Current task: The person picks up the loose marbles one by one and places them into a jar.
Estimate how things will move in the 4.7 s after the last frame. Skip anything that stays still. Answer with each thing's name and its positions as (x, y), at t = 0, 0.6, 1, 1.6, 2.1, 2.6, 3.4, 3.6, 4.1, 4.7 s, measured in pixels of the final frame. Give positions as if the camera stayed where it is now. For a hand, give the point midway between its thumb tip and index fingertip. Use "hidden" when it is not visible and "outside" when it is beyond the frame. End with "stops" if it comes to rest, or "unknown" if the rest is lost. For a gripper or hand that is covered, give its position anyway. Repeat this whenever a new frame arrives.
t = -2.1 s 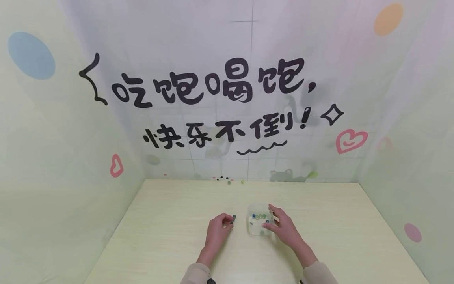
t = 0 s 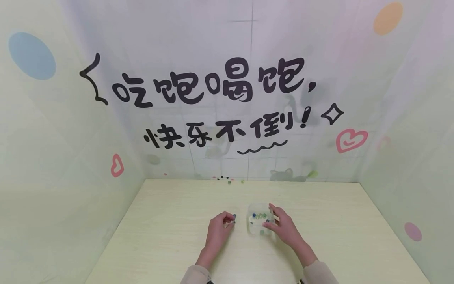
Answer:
dark glass marble: (233, 222) (236, 221) (239, 219) (242, 217) (246, 217) (249, 216) (252, 222) hidden hidden hidden
left hand: (228, 222) (231, 218) (234, 217) (237, 215) (241, 215) (244, 215) (241, 214) (238, 215) (234, 215) (229, 216)

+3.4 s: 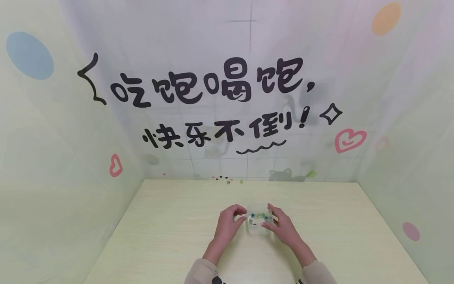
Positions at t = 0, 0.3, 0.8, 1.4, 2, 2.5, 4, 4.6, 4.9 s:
blue glass marble: hidden hidden hidden (232, 219) (232, 219) (232, 219) (243, 223) stops
left hand: (240, 214) (237, 215) (232, 216) (228, 216) (226, 215) stops

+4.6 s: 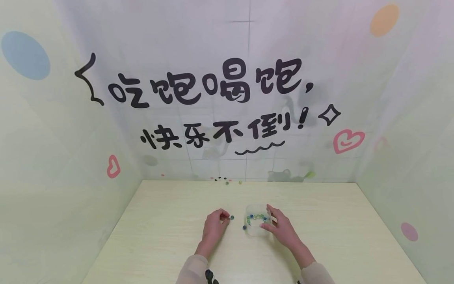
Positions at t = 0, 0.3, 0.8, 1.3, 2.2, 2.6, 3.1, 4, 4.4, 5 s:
teal glass marble: (232, 217) (232, 217) (232, 217) (234, 216) (239, 214) (242, 214) (245, 215) (256, 220) stops
left hand: (223, 219) (223, 218) (225, 218) (228, 215) (234, 213) (236, 213) (239, 214) (240, 214) (237, 214) (232, 213)

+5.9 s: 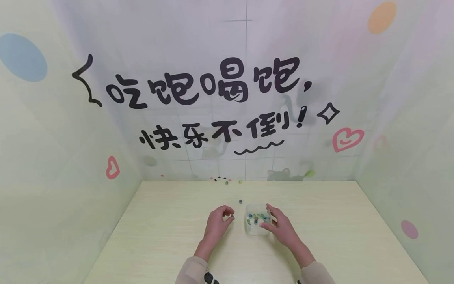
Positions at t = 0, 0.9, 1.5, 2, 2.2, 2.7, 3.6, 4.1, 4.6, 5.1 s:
green glass marble: hidden (232, 216) (232, 216) (233, 218) (233, 218) (233, 218) (238, 212) (242, 209) hidden hidden
left hand: (228, 215) (227, 215) (227, 216) (226, 218) (226, 218) (227, 218) (231, 212) (236, 209) (237, 208) (230, 220)

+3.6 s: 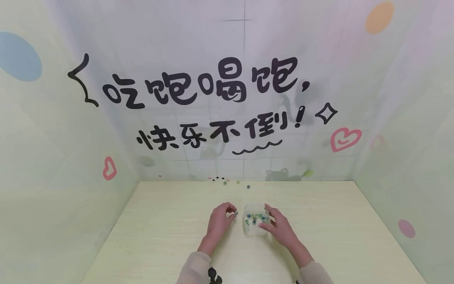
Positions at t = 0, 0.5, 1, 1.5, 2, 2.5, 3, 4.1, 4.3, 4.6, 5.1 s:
clear plastic jar: (256, 219) (256, 220) (256, 220) (256, 219) (256, 219) (256, 220) (256, 220) (257, 218) (255, 219) (248, 221) (240, 223)
left hand: (230, 212) (234, 209) (236, 209) (228, 221) (223, 224) (224, 221) (228, 216) (244, 211) (244, 213) (237, 215) (228, 218)

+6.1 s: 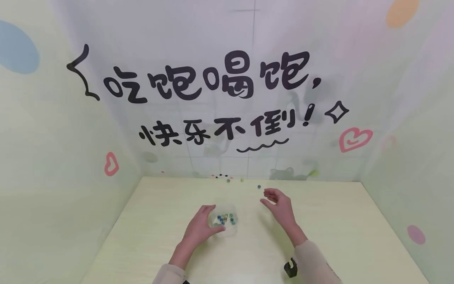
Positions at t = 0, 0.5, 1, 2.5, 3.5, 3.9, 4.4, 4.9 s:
blue glass marble: (259, 187) (259, 187) (259, 187) (258, 183) (244, 189) (232, 205) (228, 210) (227, 217)
right hand: (256, 195) (256, 184) (254, 183) (252, 182) (238, 188) (225, 204) (221, 210) (221, 210)

